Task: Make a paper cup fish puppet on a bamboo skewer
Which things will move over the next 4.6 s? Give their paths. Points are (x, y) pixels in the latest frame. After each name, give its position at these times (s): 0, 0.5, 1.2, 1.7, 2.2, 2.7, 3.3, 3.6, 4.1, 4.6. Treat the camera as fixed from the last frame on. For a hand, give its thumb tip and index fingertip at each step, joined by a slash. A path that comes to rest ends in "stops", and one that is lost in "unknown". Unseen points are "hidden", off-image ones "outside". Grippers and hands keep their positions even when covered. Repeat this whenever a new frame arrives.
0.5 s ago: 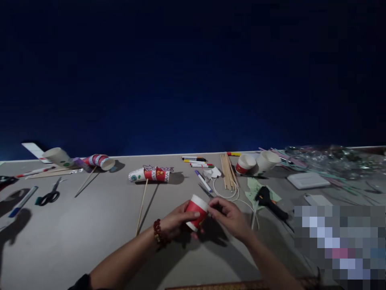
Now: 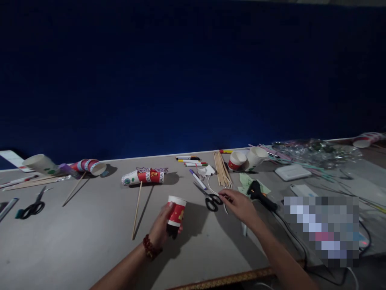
red and white paper cup: (176, 213) (176, 210) (190, 231) (197, 245) (195, 239) (185, 218) (183, 211) (181, 211) (183, 217) (186, 215)
white marker with purple cap: (198, 180) (196, 178) (197, 206) (199, 209) (195, 206) (218, 192) (196, 210) (199, 207) (199, 206) (200, 202)
left hand: (173, 201)/(180, 210) (177, 209)/(180, 201) (194, 259)/(194, 216) (197, 286)/(199, 233) (196, 276)/(203, 229) (189, 234)/(191, 212) (190, 226)/(183, 197) (189, 222)/(183, 199) (188, 223)/(189, 205) (186, 220)/(189, 202)
right hand: (220, 195)/(219, 197) (203, 183)/(200, 179) (201, 204)/(199, 204) (186, 208)/(193, 216) (185, 204)/(189, 216) (211, 185)/(208, 192) (188, 212)/(183, 202) (192, 209)/(186, 201) (192, 205)/(187, 201) (194, 201)/(190, 197)

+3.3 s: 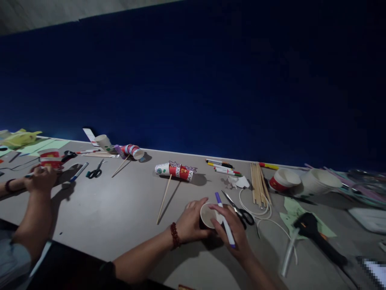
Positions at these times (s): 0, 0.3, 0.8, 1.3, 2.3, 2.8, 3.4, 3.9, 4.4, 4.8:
white marker with purple cap: (225, 220) (230, 219) (230, 218) (232, 214) (224, 224) (239, 237) (240, 234) (246, 236) (253, 205) (239, 201)
left hand: (212, 234)/(210, 201) (214, 229)/(209, 204) (214, 231)/(216, 213) (212, 226)/(215, 209) (207, 223)/(206, 196) (213, 227)/(213, 224) (218, 235)/(213, 235) (223, 241)/(217, 239) (211, 227)/(203, 191) (211, 225)/(210, 201)
right hand: (214, 219)/(210, 207) (219, 217)/(214, 207) (220, 213)/(215, 207) (223, 210)/(218, 205) (215, 219)/(209, 213) (224, 227)/(216, 231) (231, 219)/(225, 232) (232, 223)/(227, 237) (245, 201)/(240, 199) (251, 200)/(245, 199)

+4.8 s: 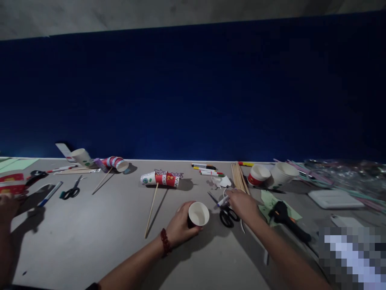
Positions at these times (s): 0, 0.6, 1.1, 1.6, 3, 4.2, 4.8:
red and white paper cup: (198, 216) (195, 212) (197, 214) (197, 214) hidden (194, 212) (187, 209)
white marker with purple cap: (224, 201) (218, 188) stops
white marker with green end: (211, 173) (211, 173) (209, 173) (210, 174) (261, 199) (227, 219) (217, 225)
left hand: (199, 229)/(197, 204) (198, 227)/(194, 202) (199, 228)/(195, 205) (198, 227)/(195, 204) (206, 206)/(202, 221) (195, 225)/(195, 206) (188, 212)/(191, 207)
right hand: (233, 198)/(229, 197) (215, 174)/(217, 172) (217, 173)/(217, 173) (219, 176)/(217, 175) (246, 195)/(246, 201) (216, 212)/(212, 203) (212, 216)/(206, 216)

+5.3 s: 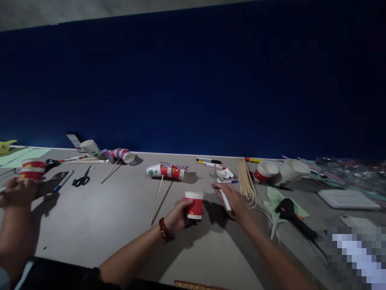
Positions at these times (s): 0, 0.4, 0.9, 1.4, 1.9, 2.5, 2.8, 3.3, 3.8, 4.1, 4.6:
red and white paper cup: (194, 205) (195, 207) (197, 212) stops
white marker with green end: (225, 199) (231, 213) (223, 212) (223, 219) stops
left hand: (194, 200)/(198, 199) (197, 204)/(199, 197) (198, 210)/(199, 197) (200, 217)/(198, 196) (201, 218)/(198, 197) (200, 217)/(198, 197) stops
right hand: (217, 191)/(212, 185) (215, 200)/(208, 197) (210, 205)/(209, 207) (209, 212)/(208, 211) (210, 212)/(207, 210) (209, 213)/(206, 212) (208, 213)/(207, 211) (210, 212)/(208, 211) (210, 212)/(208, 213) (208, 213)/(203, 210) (208, 214)/(207, 212)

